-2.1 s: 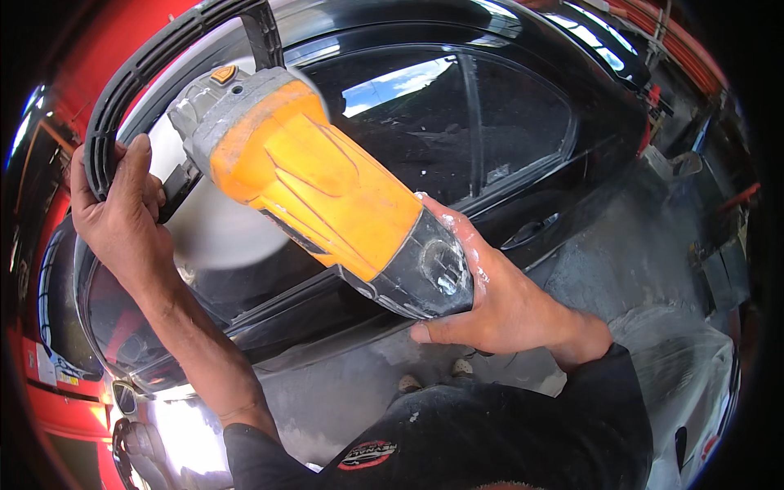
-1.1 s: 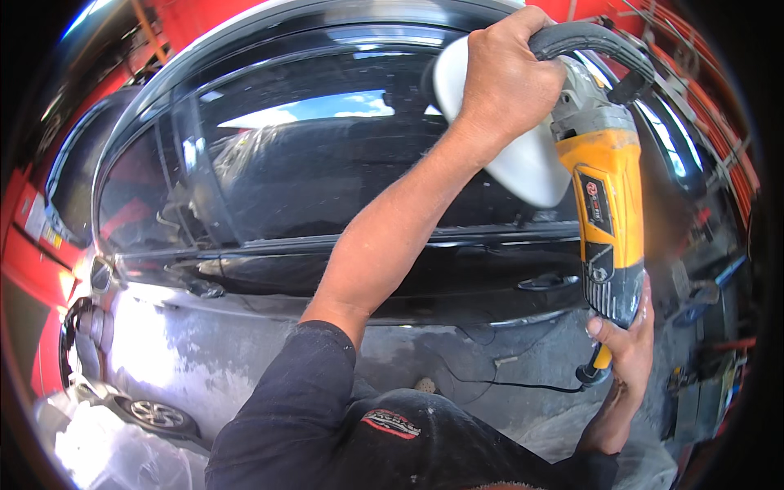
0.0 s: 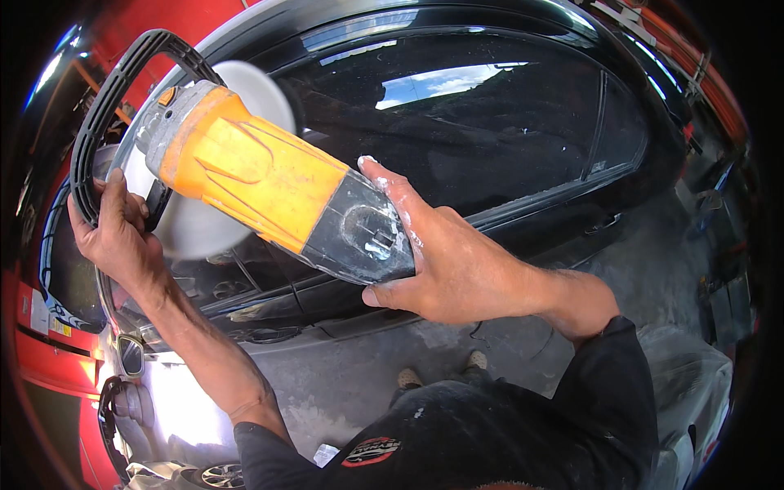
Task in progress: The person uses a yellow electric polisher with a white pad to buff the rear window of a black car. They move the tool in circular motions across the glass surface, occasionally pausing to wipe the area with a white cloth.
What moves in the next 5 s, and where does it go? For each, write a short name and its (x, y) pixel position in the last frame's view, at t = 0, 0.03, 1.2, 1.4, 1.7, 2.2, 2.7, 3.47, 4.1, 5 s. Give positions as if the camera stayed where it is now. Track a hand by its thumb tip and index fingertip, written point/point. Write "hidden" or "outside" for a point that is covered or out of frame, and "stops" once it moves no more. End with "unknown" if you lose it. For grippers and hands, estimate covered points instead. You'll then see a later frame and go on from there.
yellow electric polisher with white pad: (223, 157) (229, 152) (452, 142) (270, 165) (201, 179) (264, 210) (299, 243) (300, 212) (292, 210) (279, 189)
left hand: (117, 167)/(106, 179) (123, 160)/(111, 173) (329, 65)/(319, 55) (145, 156)/(132, 163) (101, 178)/(89, 189) (153, 220)/(139, 235) (201, 241)/(188, 247) (201, 202)/(184, 201) (193, 205)/(177, 208) (181, 148)/(172, 139)
right hand: (381, 296)/(376, 167) (391, 295)/(387, 166) (499, 306)/(526, 208) (396, 318)/(406, 200) (327, 314)/(329, 196) (390, 328)/(388, 226) (408, 352)/(417, 259) (426, 355)/(453, 240) (414, 353)/(438, 244) (413, 375)/(469, 244)

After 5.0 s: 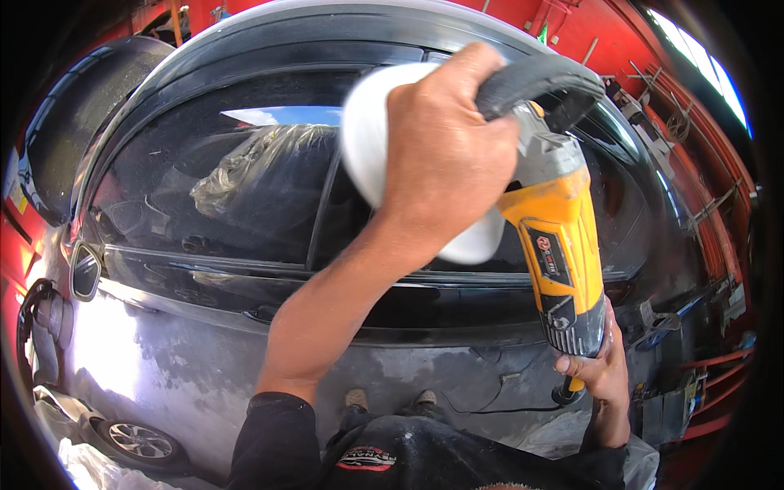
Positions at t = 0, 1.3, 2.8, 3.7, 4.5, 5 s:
yellow electric polisher with white pad: (541, 202) (499, 216) (454, 260) (357, 344) (380, 221) (324, 306)
left hand: (503, 106)/(504, 91) (434, 145)/(435, 139) (439, 160)/(447, 149) (352, 301)/(357, 302) (402, 105)/(416, 95) (318, 291)/(333, 301)
right hand: (556, 367)/(577, 288) (511, 360)/(531, 280) (411, 405)/(478, 353) (288, 405)/(344, 394) (292, 323)/(358, 306) (239, 338)/(286, 334)

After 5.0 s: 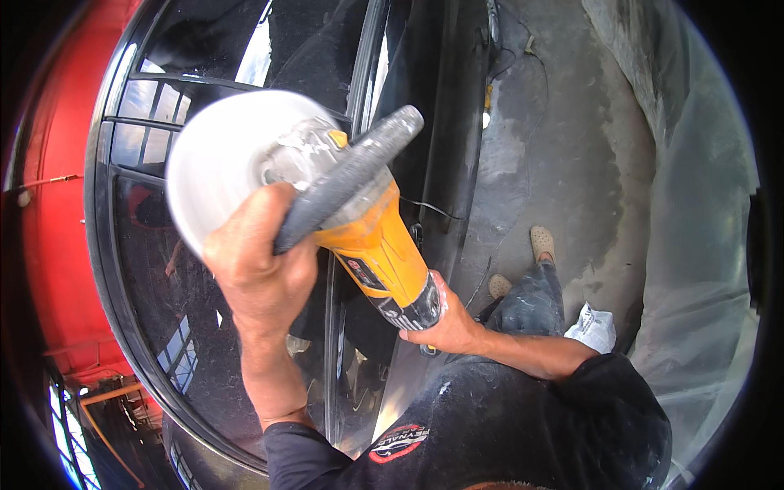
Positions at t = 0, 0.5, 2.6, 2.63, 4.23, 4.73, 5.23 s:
yellow electric polisher with white pad: (349, 218) (378, 215) (205, 188) (219, 190) (227, 81) (311, 68) (138, 86)
left hand: (288, 221)/(290, 201) (354, 229)/(362, 212) (109, 200)/(101, 198) (120, 199)/(111, 195) (129, 97)/(122, 87) (216, 49)/(202, 40) (66, 141)/(51, 134)
right hand: (401, 335)/(409, 274) (391, 341)/(401, 290) (318, 304)/(310, 232) (327, 305)/(320, 234) (424, 187)/(402, 107) (465, 188)/(450, 123) (364, 99)/(324, 33)

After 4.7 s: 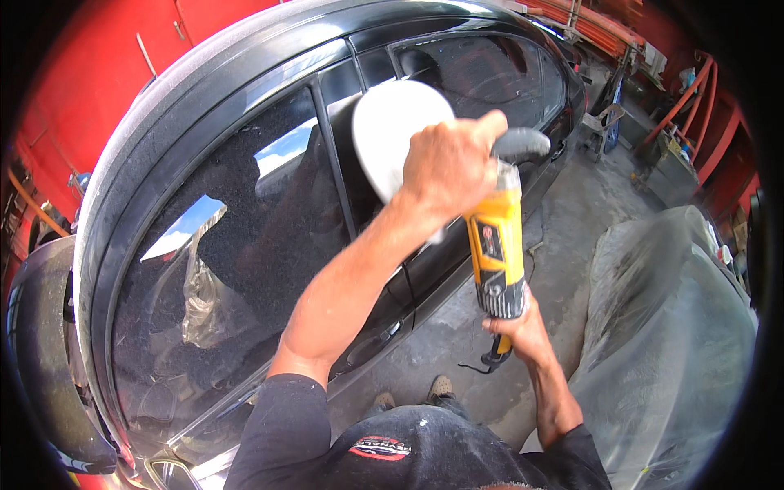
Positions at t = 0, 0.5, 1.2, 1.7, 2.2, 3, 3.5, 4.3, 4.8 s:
yellow electric polisher with white pad: (488, 206) (457, 112) (508, 73) (466, 74) (543, 64) (468, 48) (538, 51) (574, 73) (583, 79)
left hand: (485, 152)/(488, 139) (396, 41)/(404, 18) (465, 12)/outside (370, 16)/(366, 14) (518, 18)/(517, 9) (392, 23)/(390, 20) (500, 12)/(503, 14) (554, 43)/(555, 33) (574, 52)/(575, 45)
right hand: (484, 323)/(497, 283) (504, 253)/(512, 201) (553, 196)/(549, 152) (535, 214)/(527, 155) (596, 157)/(580, 122) (543, 143)/(520, 90) (574, 132)/(560, 96) (597, 133)/(591, 115) (606, 140)/(600, 121)

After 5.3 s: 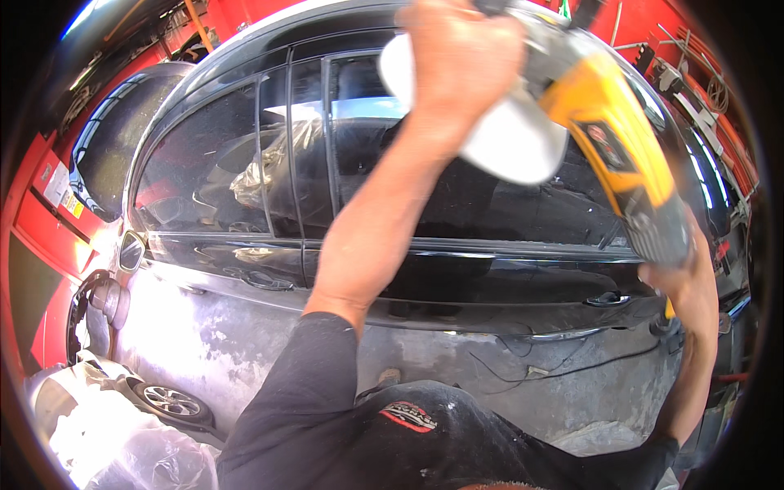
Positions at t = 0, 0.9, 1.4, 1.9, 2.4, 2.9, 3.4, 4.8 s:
yellow electric polisher with white pad: (578, 96) (335, 210) (334, 171) (356, 144) (337, 179) (322, 168) (371, 178) (443, 84)
left hand: (509, 16)/(511, 1) (255, 220)/(245, 228) (252, 186)/(239, 195) (279, 161)/(263, 160) (269, 210)/(253, 209) (264, 211)/(245, 209) (294, 211)/(278, 208) (342, 31)/(325, 34)
right hand: (650, 280)/(673, 206) (459, 295)/(461, 225) (457, 276)/(464, 202) (470, 263)/(484, 185) (466, 272)/(466, 187) (462, 251)/(461, 166) (483, 291)/(499, 212) (495, 264)/(532, 185)

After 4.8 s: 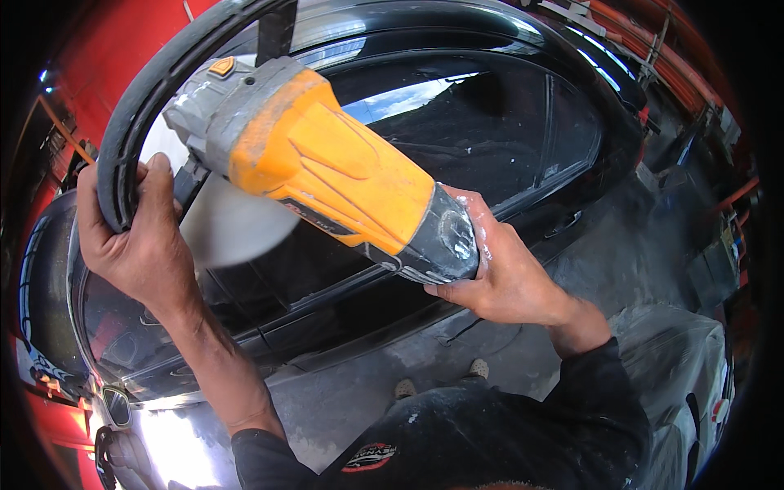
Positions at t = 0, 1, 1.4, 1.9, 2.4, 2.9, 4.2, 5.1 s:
yellow electric polisher with white pad: (288, 147) (511, 114) (374, 138) (564, 135) (625, 154) (586, 130) (626, 278) (631, 296)
left hand: (159, 149)/(144, 165) (403, 61)/(404, 47) (199, 141)/(188, 123) (505, 54)/(506, 42) (620, 118)/(625, 112) (545, 76)/(533, 54) (653, 297)/(653, 287) (647, 313)/(635, 311)
right hand: (433, 288)/(433, 190) (548, 241)/(540, 168) (480, 277)/(464, 181) (579, 260)/(572, 195) (624, 245)/(619, 211) (608, 255)/(597, 186) (608, 332)/(610, 319) (692, 312)/(695, 307)

